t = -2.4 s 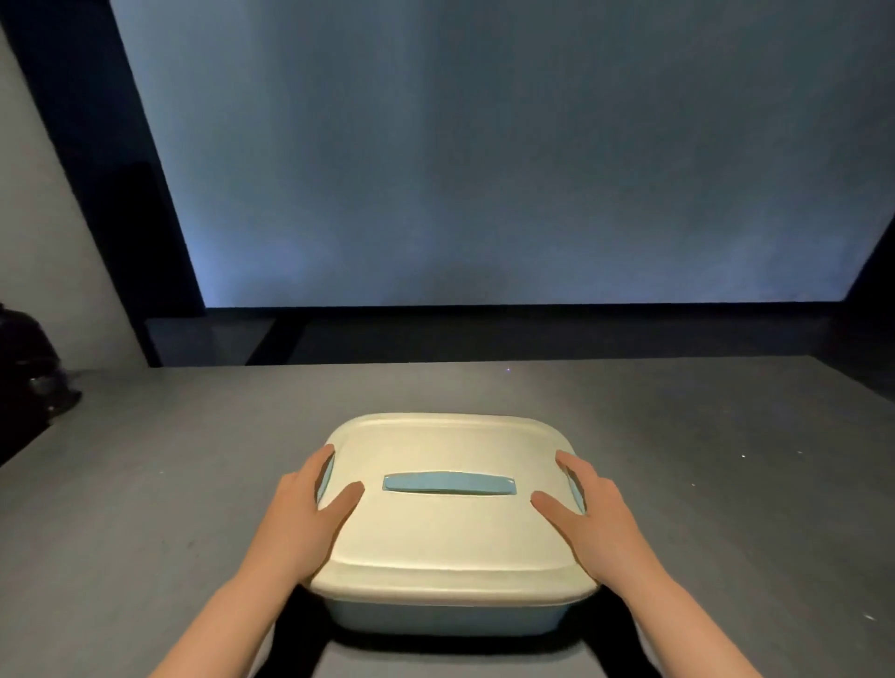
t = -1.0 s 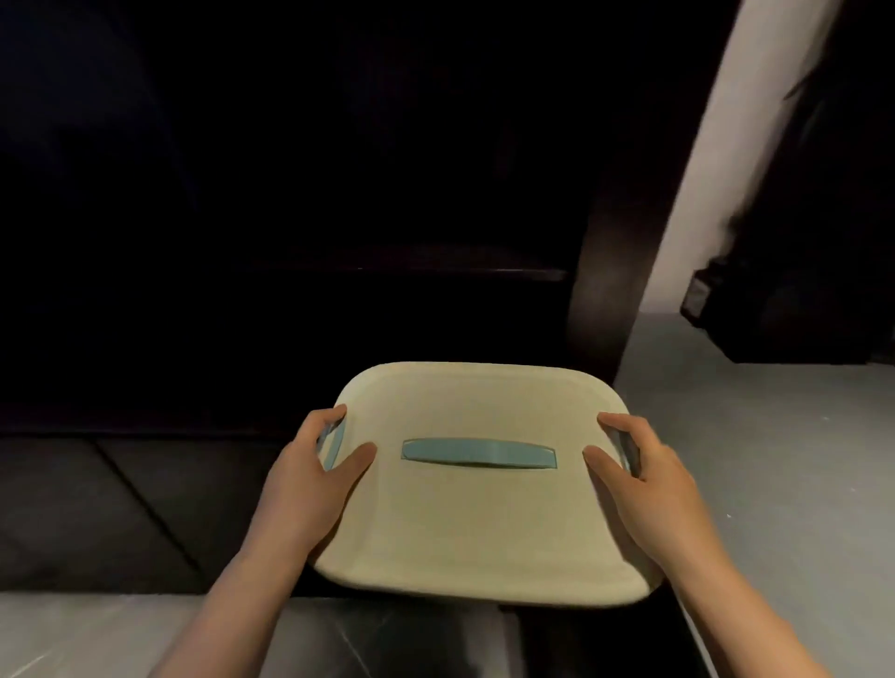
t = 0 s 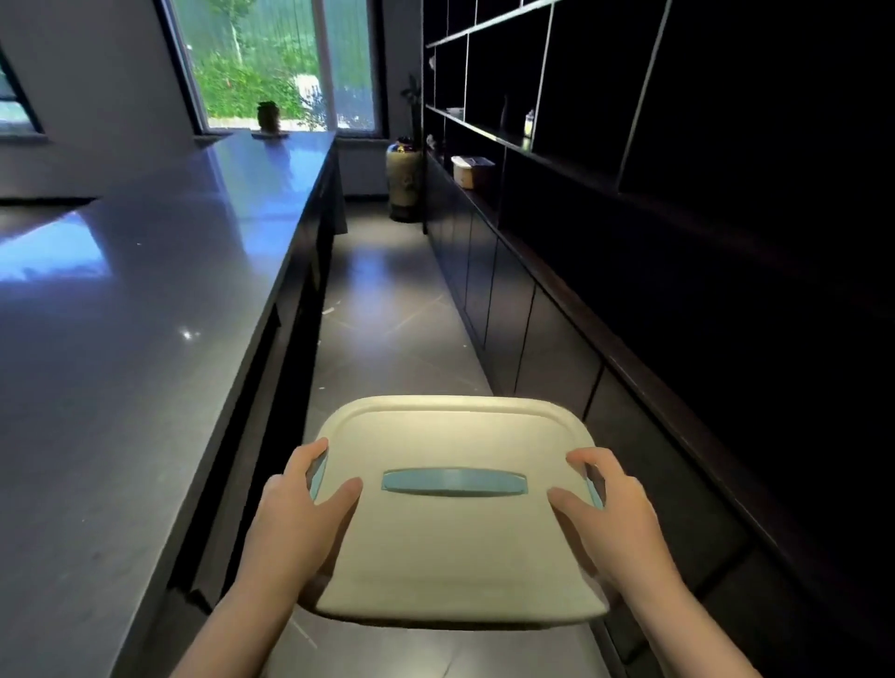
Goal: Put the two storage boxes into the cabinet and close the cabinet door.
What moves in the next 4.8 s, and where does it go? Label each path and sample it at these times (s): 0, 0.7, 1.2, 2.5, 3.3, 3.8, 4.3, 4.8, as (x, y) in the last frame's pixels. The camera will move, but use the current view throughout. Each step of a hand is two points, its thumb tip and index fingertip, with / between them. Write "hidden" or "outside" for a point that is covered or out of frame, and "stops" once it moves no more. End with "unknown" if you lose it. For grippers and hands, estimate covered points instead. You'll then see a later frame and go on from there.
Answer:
blue storage box with cream lid: (454, 506) (387, 335) (381, 270) (384, 190) (420, 184) (447, 186) (479, 193) (480, 182)
left hand: (357, 475)/(322, 436) (307, 322)/(300, 304) (324, 248)/(321, 238) (353, 175)/(353, 168) (397, 167)/(397, 164) (435, 169)/(440, 166) (470, 172)/(476, 168) (464, 172)/(469, 174)
right hand: (551, 490)/(565, 460) (452, 302)/(446, 289) (433, 245)/(432, 238) (414, 177)/(416, 172) (443, 174)/(446, 170) (452, 175)/(465, 174) (485, 183)/(497, 184) (465, 177)/(473, 180)

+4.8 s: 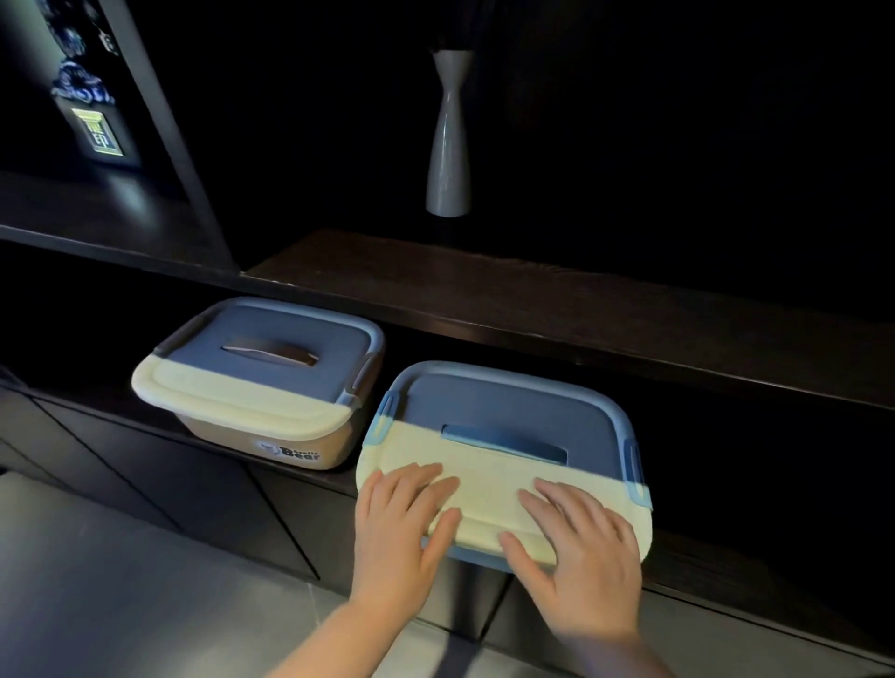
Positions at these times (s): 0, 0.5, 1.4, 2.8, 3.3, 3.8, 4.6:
blue storage box with cream lid: (503, 464) (502, 433) stops
dark cabinet door: (336, 538) (336, 538) (384, 544) (475, 637) outside outside outside
dark cabinet door: (175, 496) (175, 496) (175, 496) (175, 496) (175, 496) (175, 496) (188, 483)
left hand: (454, 507)/(459, 487) (457, 475)/(452, 448) (227, 519)/(248, 478) outside outside outside (213, 508)/(224, 467)
right hand: (508, 534)/(519, 501) (500, 484)/(514, 459) (252, 530)/(267, 463) outside outside outside (243, 502)/(266, 477)

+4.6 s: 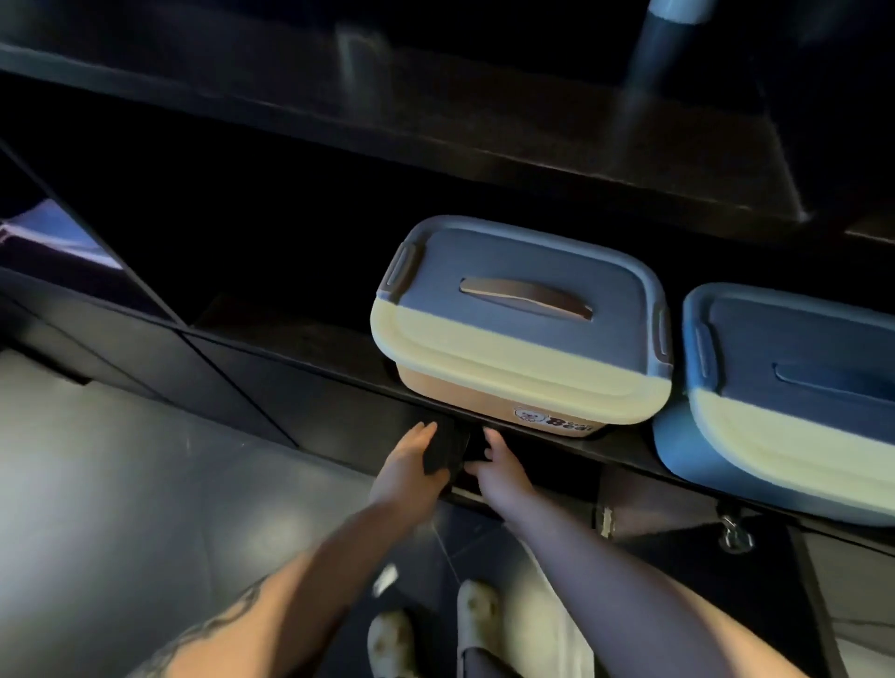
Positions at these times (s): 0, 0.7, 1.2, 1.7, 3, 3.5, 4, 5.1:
orange Bear storage box with cream lid: (522, 326) (522, 326) (522, 326) (522, 326) (514, 330) (514, 331) (494, 363) (319, 527)
dark cabinet door: (343, 419) (304, 432) (223, 487) (145, 508) (176, 413) stops
left hand: (442, 471)/(431, 422) (387, 515)/(354, 484) outside/(101, 653) outside (422, 339)/(388, 297) (422, 323)/(397, 297) (398, 350)/(364, 294) (220, 559)/(199, 496)
right hand: (467, 463)/(474, 431) (402, 513)/(413, 537) outside/(138, 655) outside (603, 386)/(658, 364) (593, 365)/(665, 365) (596, 399)/(626, 388) (399, 560)/(424, 534)

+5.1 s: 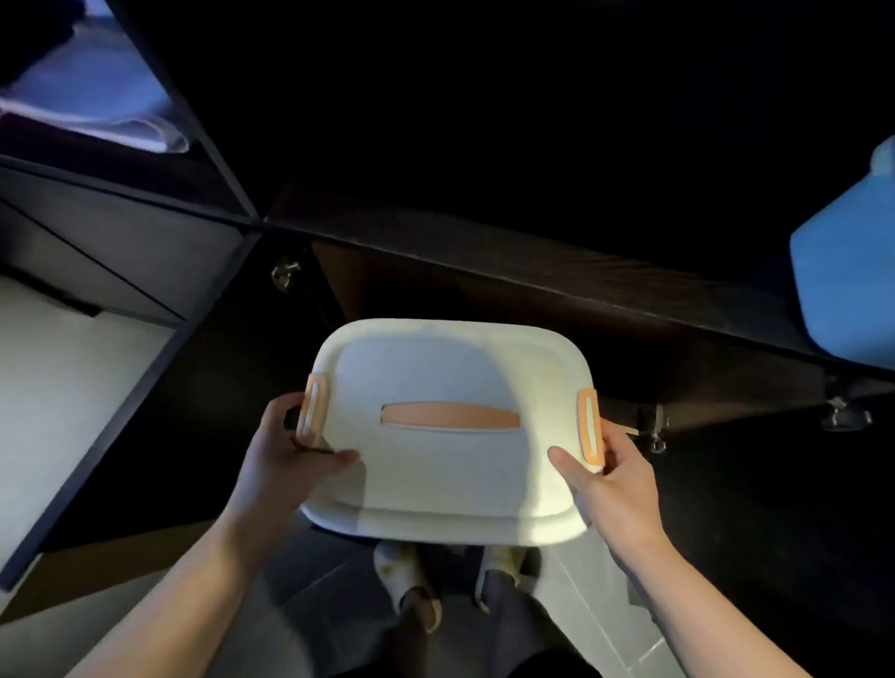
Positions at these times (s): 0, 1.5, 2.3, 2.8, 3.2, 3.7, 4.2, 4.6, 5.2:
blue storage box with cream lid: (850, 266) (850, 266) (850, 266) (850, 266) (850, 266) (850, 266) (864, 273) (859, 280) (783, 356)
orange Bear storage box with cream lid: (450, 429) (459, 355) (451, 342) stops
left hand: (360, 465)/(318, 405) (416, 358)/(398, 338) (437, 375)/(433, 361) (423, 382)/(428, 357) (661, 374)/(674, 331) outside outside outside (793, 368)/(756, 276)
right hand: (548, 454)/(576, 427) (500, 370)/(509, 372) (466, 379)/(464, 358) (474, 388)/(475, 364) (717, 394)/(721, 350) outside outside outside outside

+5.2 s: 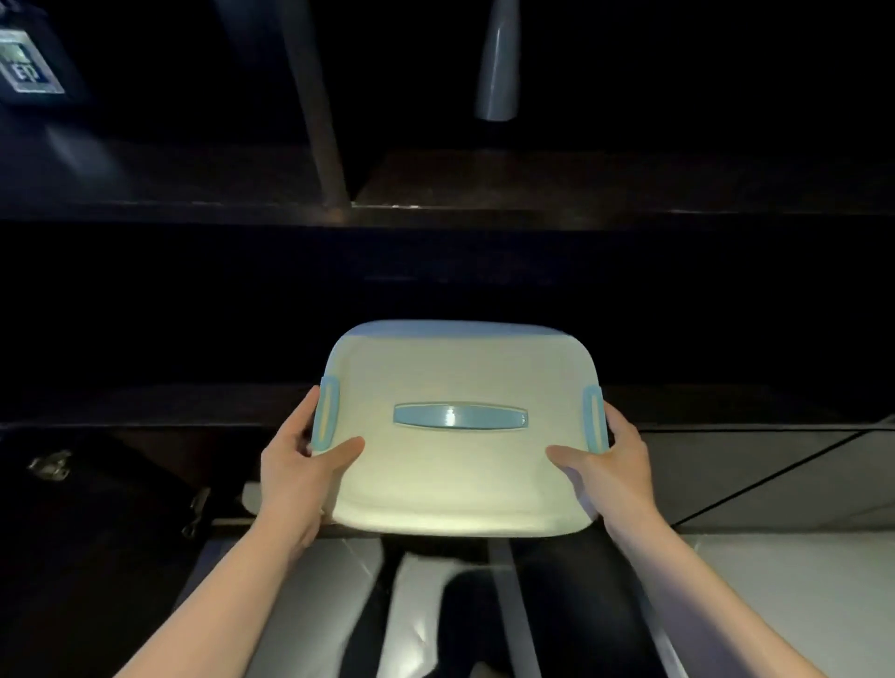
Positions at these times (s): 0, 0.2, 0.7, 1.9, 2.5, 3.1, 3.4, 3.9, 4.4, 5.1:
blue storage box with cream lid: (460, 429) (421, 480) (408, 576) (439, 489) (431, 478) (410, 476) stops
dark cabinet door: (84, 552) (84, 552) (84, 552) (84, 552) (84, 552) (84, 552) (84, 552) (84, 552) outside outside
left hand: (360, 449)/(321, 391) (301, 519)/(259, 456) (320, 601)/(292, 547) (397, 494)/(385, 477) (416, 506)/(412, 484) (334, 530)/(336, 511) (232, 572)/(226, 550) outside outside outside/(20, 634)
right hand: (544, 456)/(580, 401) (505, 513)/(536, 447) (475, 585)/(473, 557) (467, 498)/(480, 485) (435, 510)/(433, 486) (377, 534)/(379, 501) (303, 557)/(304, 516) outside outside outside/(83, 671)

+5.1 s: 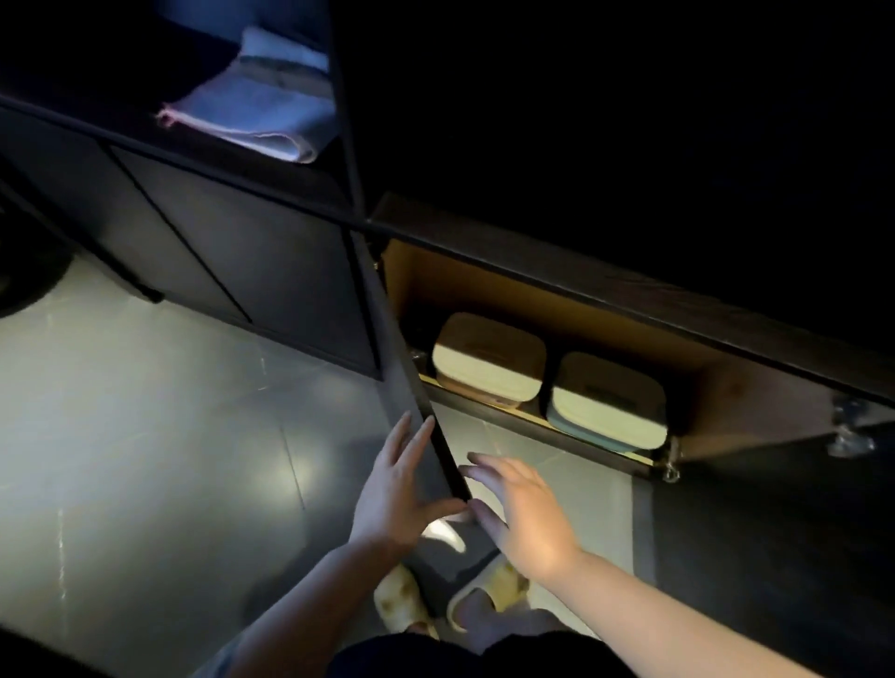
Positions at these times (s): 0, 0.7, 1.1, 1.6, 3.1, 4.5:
dark cabinet door: (783, 559) (783, 559) (783, 559) (783, 559) (703, 500) (692, 425)
dark cabinet door: (408, 377) (450, 326) (452, 309) (479, 317) stops
left hand: (464, 500)/(429, 414) (592, 386)/(540, 329) (548, 378)/(571, 365) (584, 403)/(605, 395) (661, 513)/(688, 509) (609, 371)/(628, 339)
right hand: (465, 499)/(456, 460) (587, 434)/(616, 383) (597, 408)/(634, 342) (637, 449)/(688, 400) (669, 535)/(729, 529) (643, 398)/(669, 346)

